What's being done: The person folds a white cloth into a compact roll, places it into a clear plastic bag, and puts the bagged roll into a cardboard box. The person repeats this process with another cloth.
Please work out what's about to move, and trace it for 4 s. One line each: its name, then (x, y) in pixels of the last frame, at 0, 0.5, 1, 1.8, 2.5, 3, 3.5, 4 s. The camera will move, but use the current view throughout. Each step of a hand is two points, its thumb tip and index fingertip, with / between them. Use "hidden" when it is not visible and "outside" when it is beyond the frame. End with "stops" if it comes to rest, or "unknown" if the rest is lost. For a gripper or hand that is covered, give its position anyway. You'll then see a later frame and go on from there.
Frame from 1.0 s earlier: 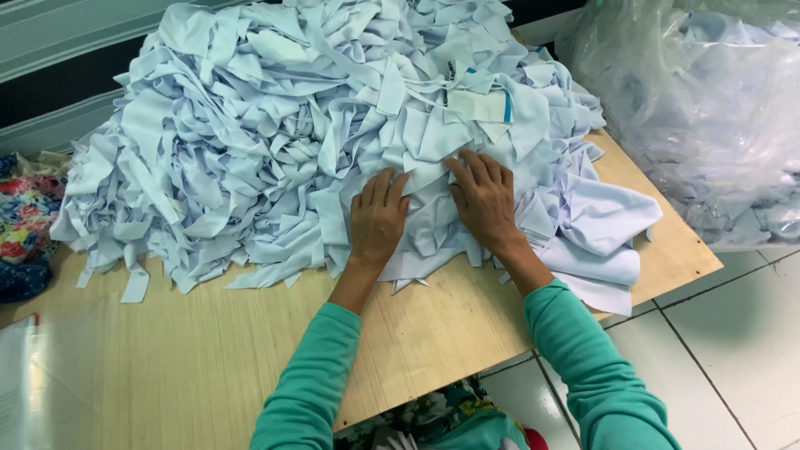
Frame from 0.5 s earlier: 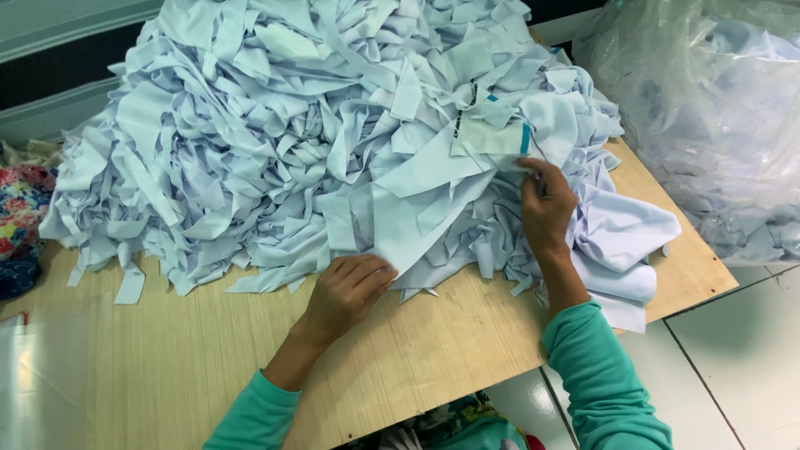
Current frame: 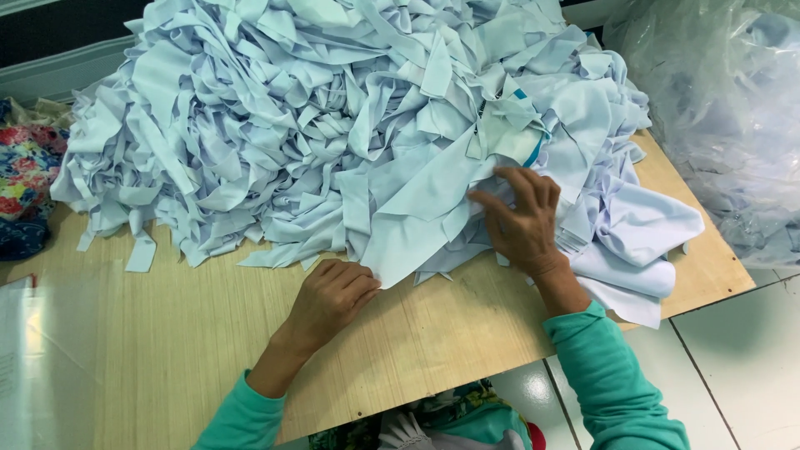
white tapered cloth piece: (419, 222) (377, 277) (365, 289) (366, 339) (381, 339) (383, 348) (386, 350) (405, 353)
left hand: (377, 288)/(374, 285) (292, 362)/(295, 347) (274, 371)/(282, 361) (246, 418)/(253, 407) (278, 448)/(273, 423) (284, 415)/(282, 378) (279, 420)/(278, 393) (409, 289)/(412, 276)
right hand: (490, 199)/(471, 194) (524, 205)/(499, 196) (430, 248)/(430, 248) (455, 282)/(456, 291) (429, 257)/(428, 244) (450, 393)/(443, 354) (466, 361)/(462, 344) (522, 212)/(534, 200)

